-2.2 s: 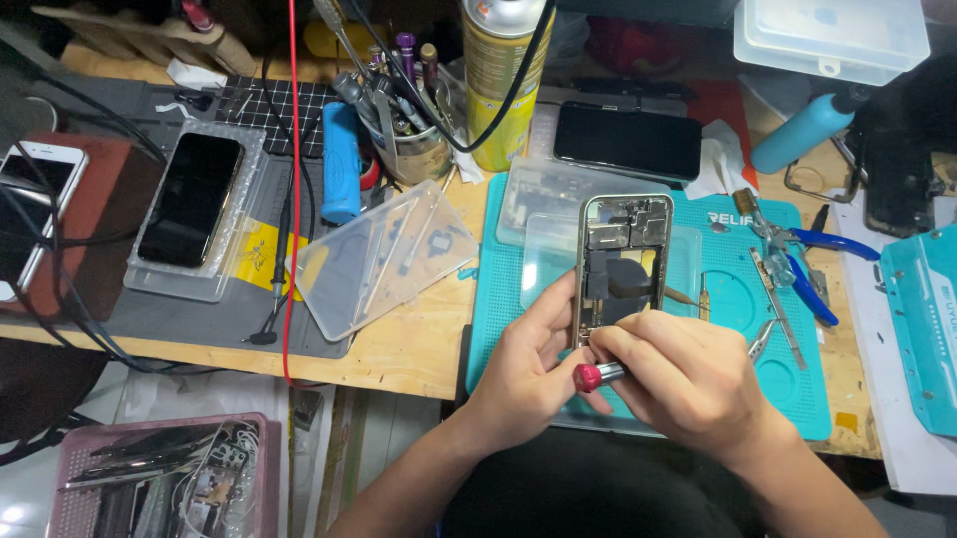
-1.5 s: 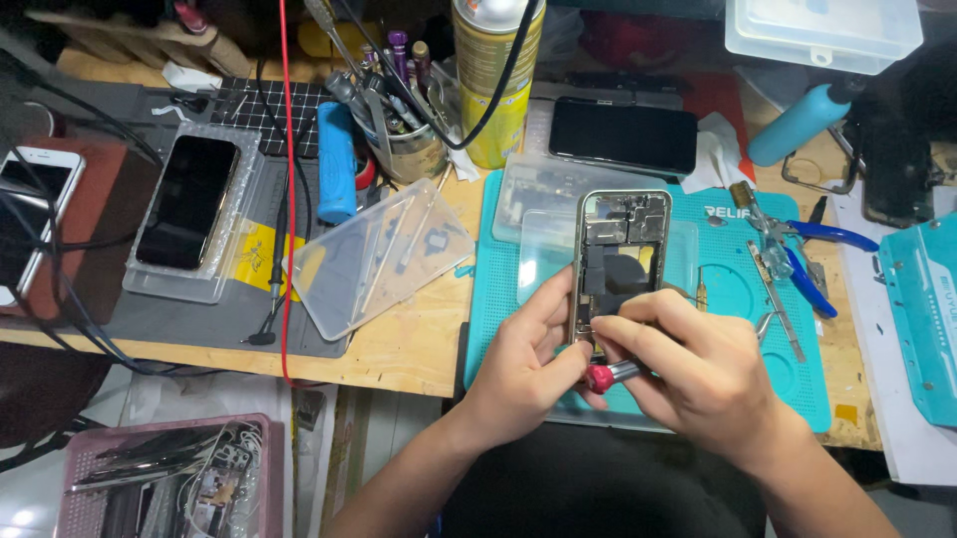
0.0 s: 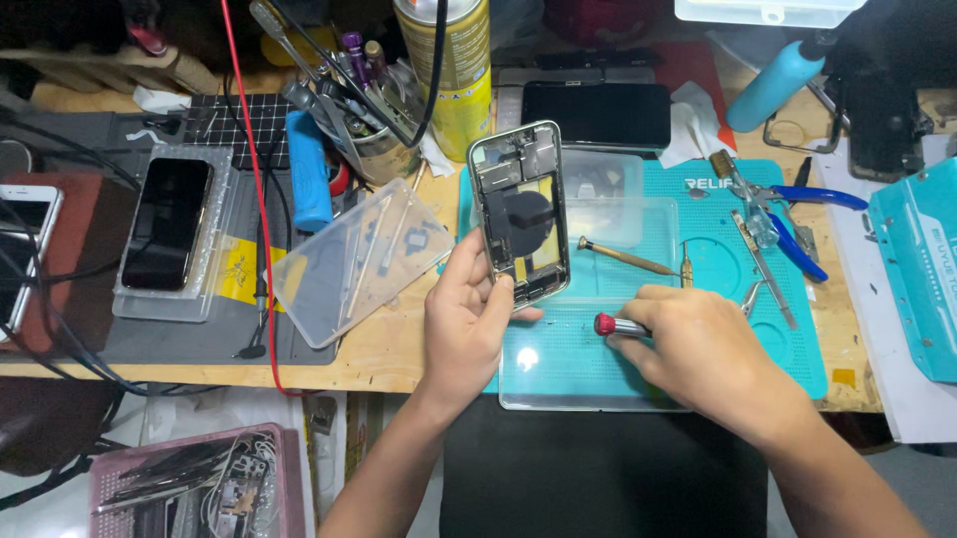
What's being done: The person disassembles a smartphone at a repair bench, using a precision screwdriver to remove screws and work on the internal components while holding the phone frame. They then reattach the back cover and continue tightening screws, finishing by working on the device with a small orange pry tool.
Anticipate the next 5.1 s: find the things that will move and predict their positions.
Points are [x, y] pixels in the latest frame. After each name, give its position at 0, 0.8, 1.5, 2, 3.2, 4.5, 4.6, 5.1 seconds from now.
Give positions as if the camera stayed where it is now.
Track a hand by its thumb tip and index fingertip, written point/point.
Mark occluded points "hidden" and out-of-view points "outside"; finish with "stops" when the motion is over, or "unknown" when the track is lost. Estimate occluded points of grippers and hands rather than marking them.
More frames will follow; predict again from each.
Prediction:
opened smartphone frame: [520, 215] [535, 222] [566, 236] [579, 227] [588, 239] [590, 259] stops
red-capped precision screwdriver: [627, 326] [652, 303] [677, 267] [637, 262] [617, 283] [603, 312] stops
left hand: [509, 278]/[501, 217] [520, 278]/[522, 219] [549, 290]/[549, 231] [569, 298]/[560, 234] [560, 302]/[563, 251] [553, 299]/[576, 258] stops
right hand: [614, 346]/[617, 323] [626, 321]/[638, 313] [629, 288]/[626, 281] [578, 288]/[588, 278] [573, 302]/[585, 288] [593, 312]/[593, 286] stops

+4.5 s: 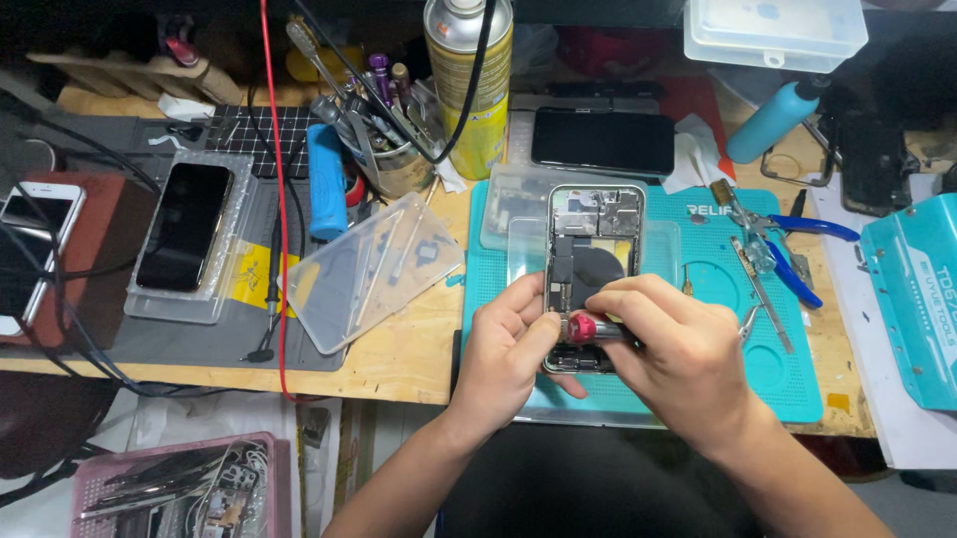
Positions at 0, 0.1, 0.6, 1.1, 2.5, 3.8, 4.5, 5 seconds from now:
opened smartphone frame: [594, 278] [594, 279] [593, 279] [549, 237] [530, 232] [532, 234] [542, 237] [633, 294]
red-capped precision screwdriver: [606, 330] [606, 331] [609, 327] [751, 301] [655, 318] [665, 313] [743, 322] [792, 347]
left hand: [557, 316]/[580, 277] [558, 316]/[581, 279] [557, 315]/[577, 278] [523, 271]/[540, 239] [511, 272]/[511, 225] [511, 275]/[507, 226] [521, 279]/[515, 228] [585, 349]/[588, 272]
right hand: [596, 330]/[597, 304] [594, 331]/[596, 306] [596, 327]/[593, 303] [757, 258]/[703, 288] [630, 336]/[680, 266] [646, 326]/[688, 271] [694, 334]/[797, 274] [729, 339]/[781, 305]

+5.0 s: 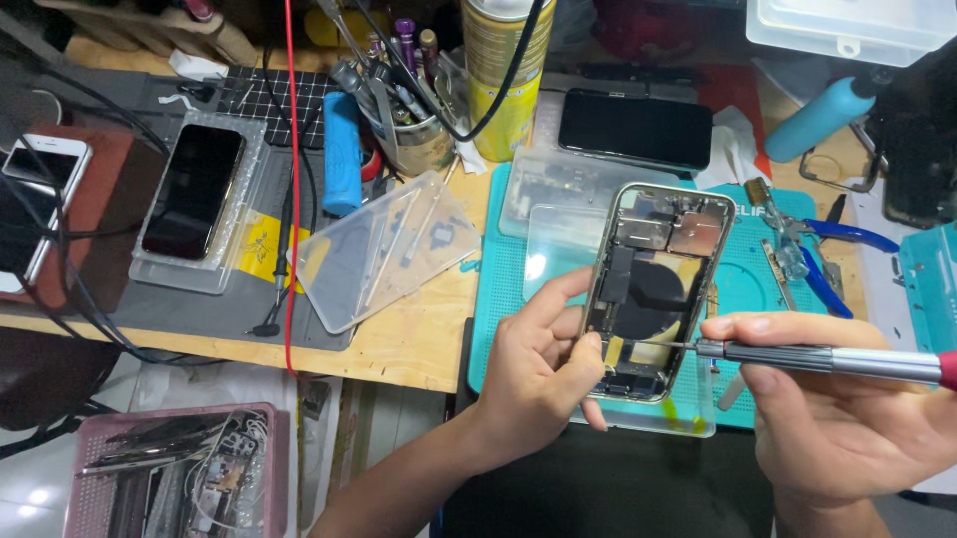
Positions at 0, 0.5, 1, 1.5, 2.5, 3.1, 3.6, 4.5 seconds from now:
red-capped precision screwdriver: [819, 359] [777, 345] [766, 337] [759, 340] [755, 340] stops
right hand: [751, 345]/[812, 314] [725, 343]/[863, 299] [711, 343]/[852, 298] [706, 350]/[838, 287] [700, 352]/[830, 291] [703, 347]/[835, 289] [696, 348]/[837, 293] [700, 349]/[843, 298]

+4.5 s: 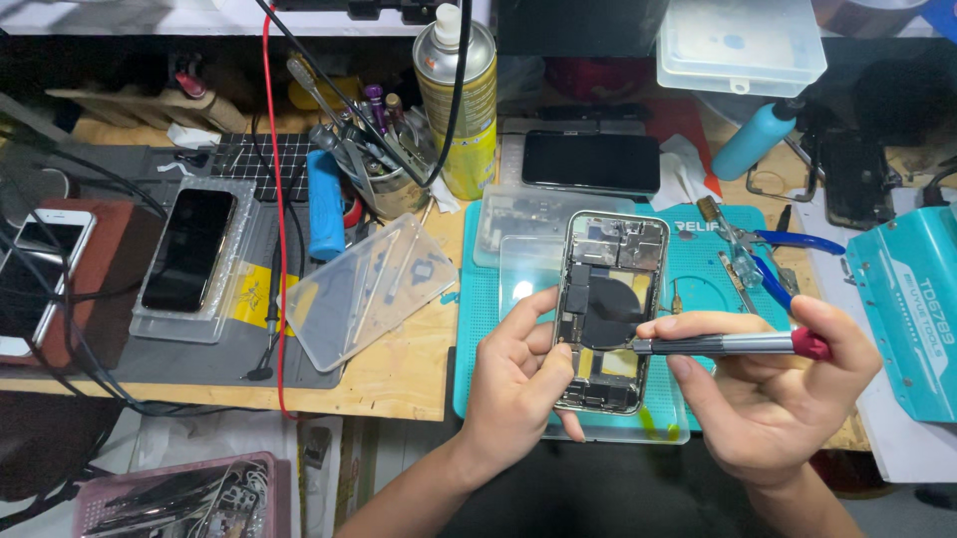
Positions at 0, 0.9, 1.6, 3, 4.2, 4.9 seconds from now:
red-capped precision screwdriver: [715, 344] [719, 345] [714, 326] [711, 324] [706, 324] [772, 348]
right hand: [673, 361]/[788, 301] [675, 359]/[796, 297] [681, 343]/[778, 266] [680, 342]/[777, 262] [674, 343]/[763, 264] [731, 359]/[810, 274]

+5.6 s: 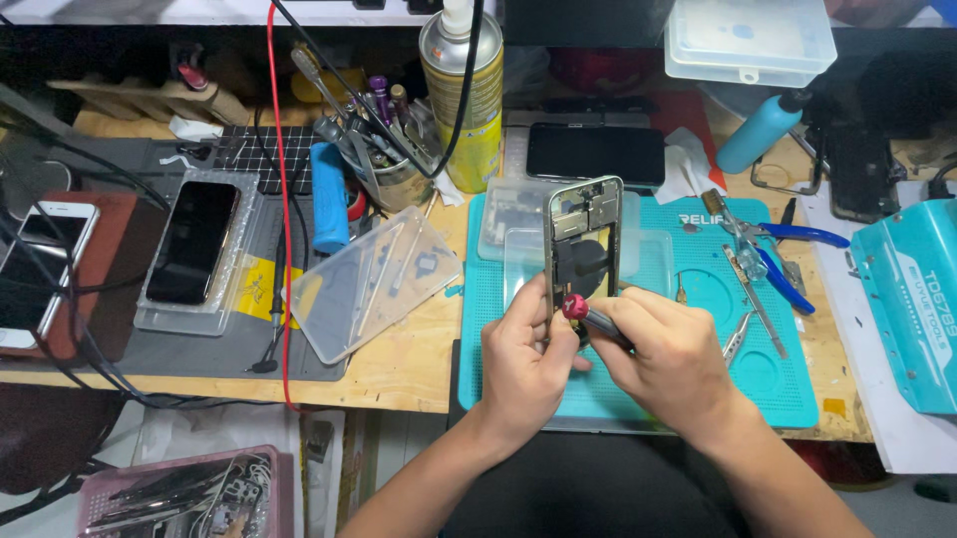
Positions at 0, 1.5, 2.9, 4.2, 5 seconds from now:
opened smartphone frame: [585, 254] [489, 259] [557, 268] [589, 282] [588, 282]
red-capped precision screwdriver: [601, 323] [685, 267] [732, 296] [734, 335] [715, 337]
left hand: [570, 318]/[575, 271] [467, 294]/[471, 248] [563, 333]/[567, 301] [600, 346]/[591, 335] [601, 347]/[592, 333]
right hand: [591, 329]/[586, 306] [660, 263]/[643, 272] [690, 308]/[706, 277] [671, 351]/[866, 258] [652, 357]/[774, 287]

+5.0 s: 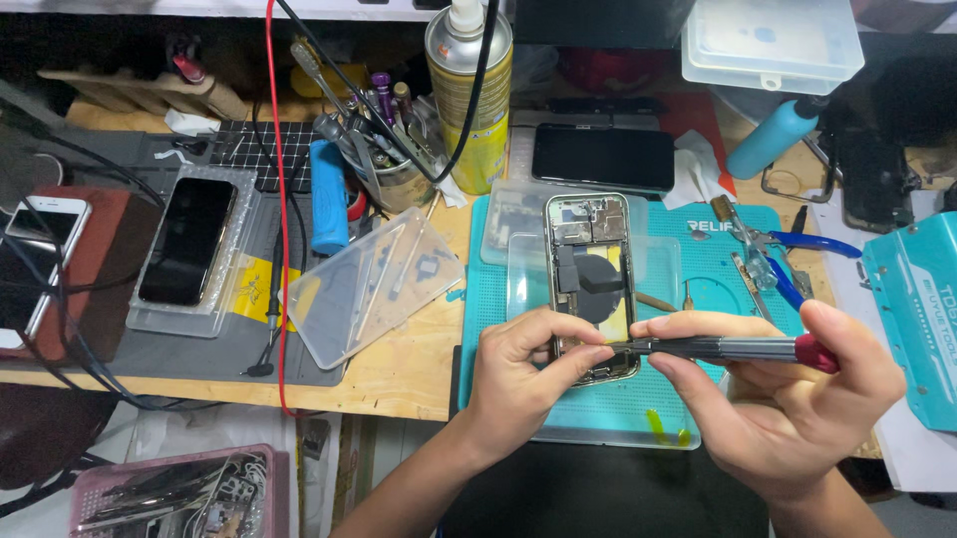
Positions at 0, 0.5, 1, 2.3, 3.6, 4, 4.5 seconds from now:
opened smartphone frame: [592, 287] [591, 286] [596, 291] [618, 295] [600, 270] stops
red-capped precision screwdriver: [724, 348] [720, 352] [743, 355] [716, 364] [613, 316] [617, 296] [615, 298]
left hand: [604, 354]/[595, 339] [605, 354]/[593, 340] [602, 359]/[568, 268] [587, 340]/[595, 283] [576, 303]/[590, 266] [574, 295]/[587, 254] [573, 297]/[591, 257]
right hand: [658, 366]/[787, 300] [656, 368]/[800, 318] [668, 364]/[826, 318] [646, 367]/[767, 336] [630, 332]/[633, 286] [613, 311]/[630, 255] [619, 311]/[622, 259]

